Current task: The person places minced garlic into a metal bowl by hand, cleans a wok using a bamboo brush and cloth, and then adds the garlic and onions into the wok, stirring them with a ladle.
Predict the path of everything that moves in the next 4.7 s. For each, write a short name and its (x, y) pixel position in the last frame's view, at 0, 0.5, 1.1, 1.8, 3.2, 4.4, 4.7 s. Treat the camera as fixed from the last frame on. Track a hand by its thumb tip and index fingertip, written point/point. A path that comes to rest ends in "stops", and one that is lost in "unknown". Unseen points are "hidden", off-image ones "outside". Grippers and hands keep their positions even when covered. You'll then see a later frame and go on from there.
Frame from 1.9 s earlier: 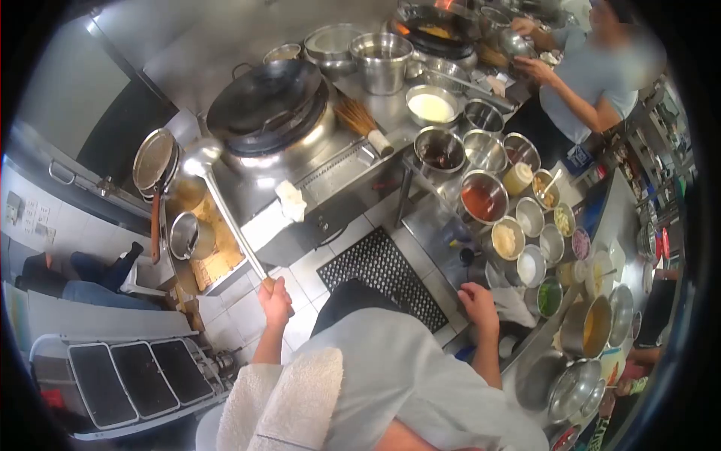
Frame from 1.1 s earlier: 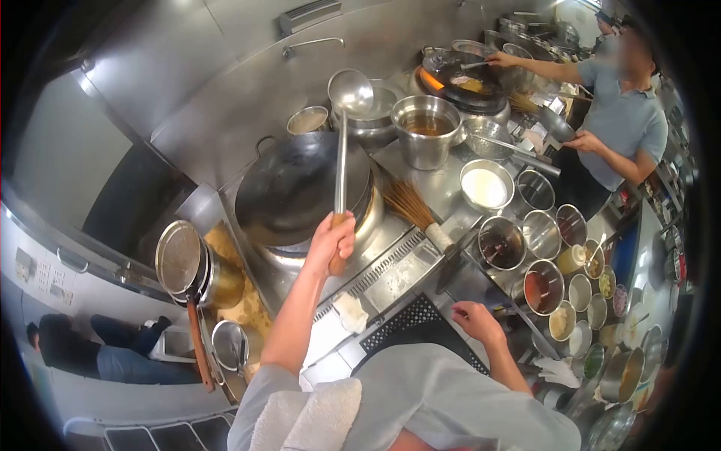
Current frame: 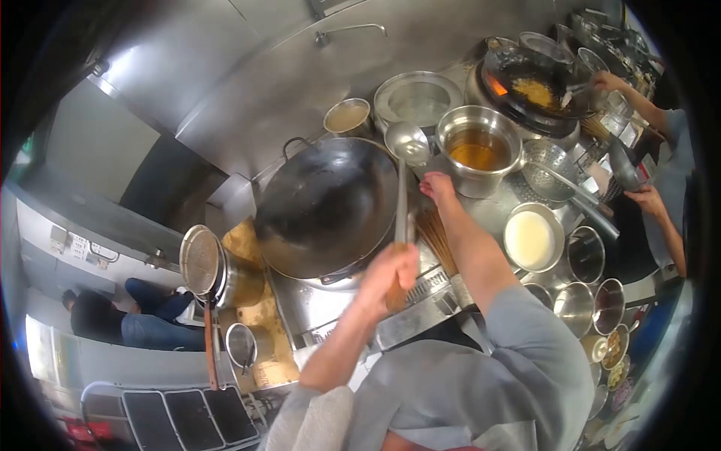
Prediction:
long steel ladle with wooden handle: (402, 197) (400, 171) (401, 160) (392, 306) (305, 375) hidden hidden
greyish-white rag: hidden hidden hidden hidden (538, 443) outside hidden
left hand: (413, 246)/(410, 253) (420, 230)/(413, 226) (414, 195)/(408, 203) (356, 373)/(351, 359) (316, 413)/(310, 407) outside (439, 420)/(445, 415)
right hand: (425, 174)/(422, 171) (429, 182)/(428, 186) (434, 175)/(430, 188) (446, 252)/(441, 234) (536, 432)/(533, 431) outside/(543, 446) (509, 435)/(504, 431)

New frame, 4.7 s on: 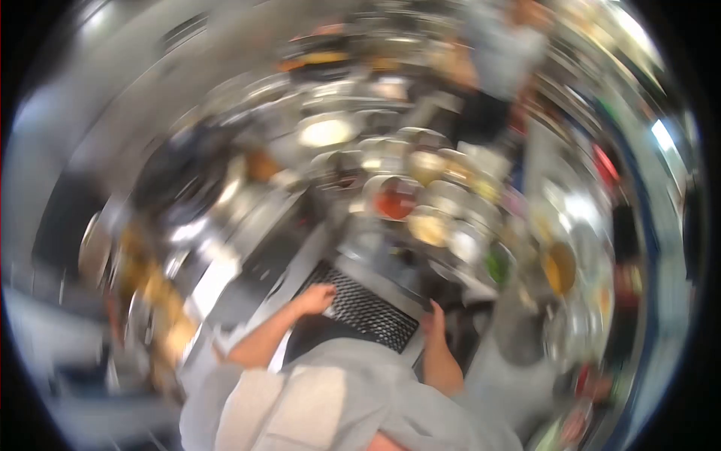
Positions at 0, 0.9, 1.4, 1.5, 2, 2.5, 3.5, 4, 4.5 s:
long steel ladle with wooden handle: hidden (154, 268) (206, 99) (217, 97) (225, 96) (203, 103) (224, 101) (216, 90) (205, 137)
left hand: (332, 298)/(336, 294) (199, 308)/(199, 316) (203, 252)/(201, 253) (211, 252)/(208, 253) (203, 273)/(202, 275) (186, 189)/(178, 180) (197, 173)/(195, 180) (192, 179)/(190, 186) (191, 182)/(188, 185)
right hand: (432, 299)/(426, 304) (191, 268)/(185, 262) (213, 124)/(214, 121) (216, 113)/(218, 112) (222, 95)/(225, 96) (213, 99)/(209, 105) (222, 114)/(224, 116) (220, 87)/(223, 89) (212, 155)/(219, 156)

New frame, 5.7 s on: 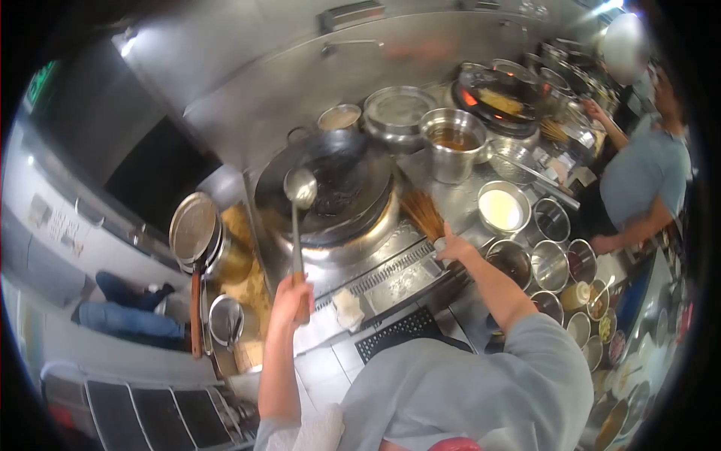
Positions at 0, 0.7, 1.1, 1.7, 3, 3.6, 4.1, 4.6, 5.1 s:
long steel ladle with wooden handle: (296, 237) (288, 230) (300, 209) (279, 220) (276, 220) (284, 224) (285, 225) (275, 228) (260, 294)
bamboo wok brush: (427, 220) (346, 153) (327, 179) (327, 177) (316, 190) (321, 153) (348, 139) (326, 106) (307, 171)
left hand: (309, 285)/(308, 278) (298, 246)/(310, 241) (305, 233)/(315, 232) (310, 247)/(314, 248) (291, 247)/(302, 241) (249, 283)/(242, 281) (284, 307)/(281, 312) (282, 305)/(278, 311) (286, 366)/(282, 367)
right hand: (438, 258)/(450, 225) (397, 189)/(391, 154) (365, 179)/(352, 173) (363, 170)/(350, 166) (356, 192)/(342, 181) (351, 172)/(346, 150) (390, 155)/(375, 131) (377, 134)/(362, 103) (364, 166)/(346, 148)

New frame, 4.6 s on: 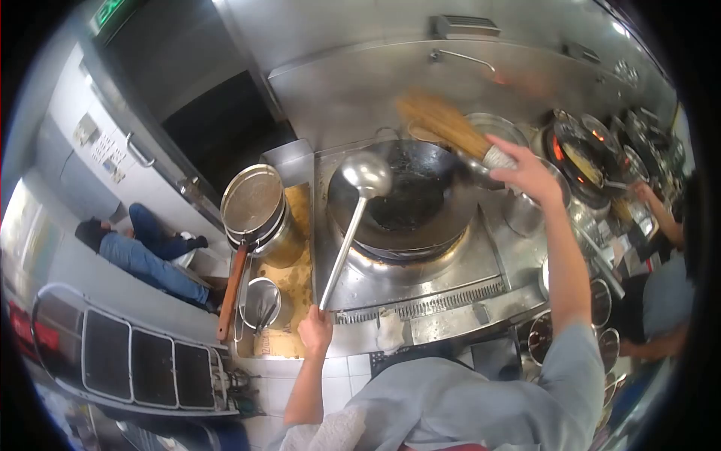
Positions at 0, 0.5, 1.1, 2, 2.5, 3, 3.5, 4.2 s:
long steel ladle with wooden handle: (349, 235) (324, 294) (333, 344) (337, 315) stops
bamboo wok brush: (453, 130) (414, 189) (405, 222) (384, 199) (421, 227) (377, 190) (459, 214) (494, 294)
large black wok: (402, 195) (402, 195) (402, 195) (402, 195) (402, 195) (402, 195) (401, 201) (385, 177)
small folded white cloth: (390, 330) (390, 330) (390, 330) (391, 327) (379, 299) (405, 263) (413, 254) (375, 251)
left hand: (328, 310)/(321, 315) (309, 369)/(305, 369) (337, 401)/(335, 404) (397, 334)/(383, 323) (378, 294)/(389, 284) (400, 247)/(413, 251) (412, 239)/(421, 242) (382, 240)/(386, 245)
right hand: (495, 179)/(487, 138) (470, 208)/(454, 179) (446, 229)/(430, 211) (411, 221)/(404, 199) (464, 234)/(444, 219) (398, 219)/(393, 198) (474, 261)/(481, 234) (477, 338)/(495, 311)

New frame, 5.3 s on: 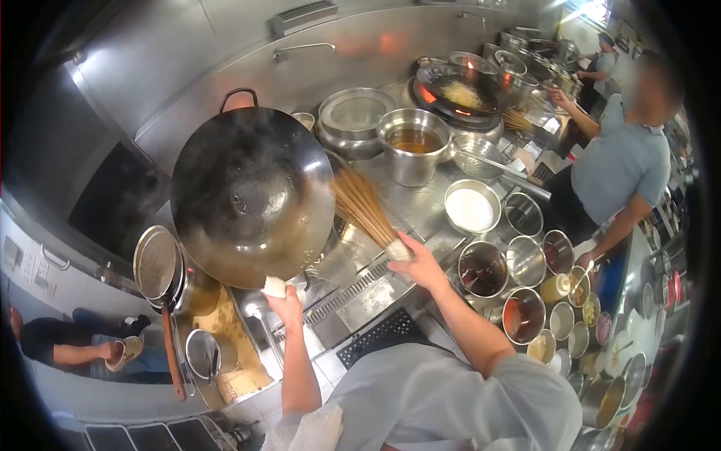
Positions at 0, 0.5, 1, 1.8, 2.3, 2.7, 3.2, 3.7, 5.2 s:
bamboo wok brush: (367, 212) (354, 226) (316, 177) (388, 240) (411, 206) (343, 170) (405, 233) (396, 235) (398, 235)
large black wok: (252, 197) (266, 190) (269, 181) (270, 186) (263, 215) (245, 202) (257, 201) (274, 207) (390, 293)
small folded white cloth: (279, 289) (285, 285) (279, 280) (279, 270) (288, 257) (279, 288) (284, 282) (298, 256) (325, 337)
left hand: (289, 285)/(273, 278) (292, 283)/(273, 277) (292, 278)/(269, 272) (288, 271)/(272, 266) (286, 247)/(290, 243) (286, 286)/(271, 282) (289, 279)/(277, 272) (298, 245)/(302, 243) (343, 330)/(326, 319)
right hand: (391, 267)/(398, 233) (396, 225)/(361, 213) (374, 199)/(346, 172) (429, 262)/(407, 232) (422, 265)/(425, 231) (380, 224)/(369, 182) (435, 258)/(421, 230) (418, 287)/(415, 268) (463, 429)/(471, 423)

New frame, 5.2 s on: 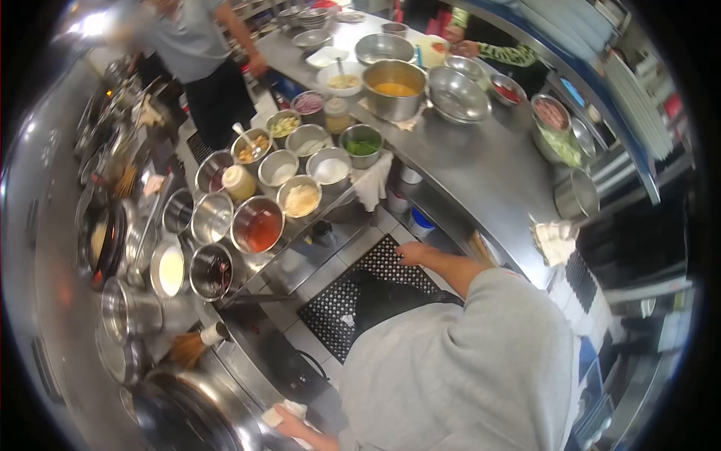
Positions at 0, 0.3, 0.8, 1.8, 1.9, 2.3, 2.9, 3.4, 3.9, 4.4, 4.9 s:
left hand: (276, 405)/(272, 414) (278, 397)/(267, 415) (278, 402)/(263, 429) (314, 434)/(303, 448) (294, 408)/(281, 415) (287, 327)/(262, 328) (278, 314)/(252, 320) (297, 315)/(285, 311) (336, 330)/(328, 330) (334, 324)/(328, 324) (331, 331)/(327, 332)
right hand: (401, 265)/(397, 254) (436, 260)/(435, 253) (415, 237)/(412, 232) (361, 252)/(353, 247) (376, 245)/(369, 240) (411, 226)/(408, 222) (444, 262)/(444, 254) (433, 240)/(430, 232) (465, 110)/(463, 98) (539, 105)/(557, 95) (551, 111)/(525, 126)

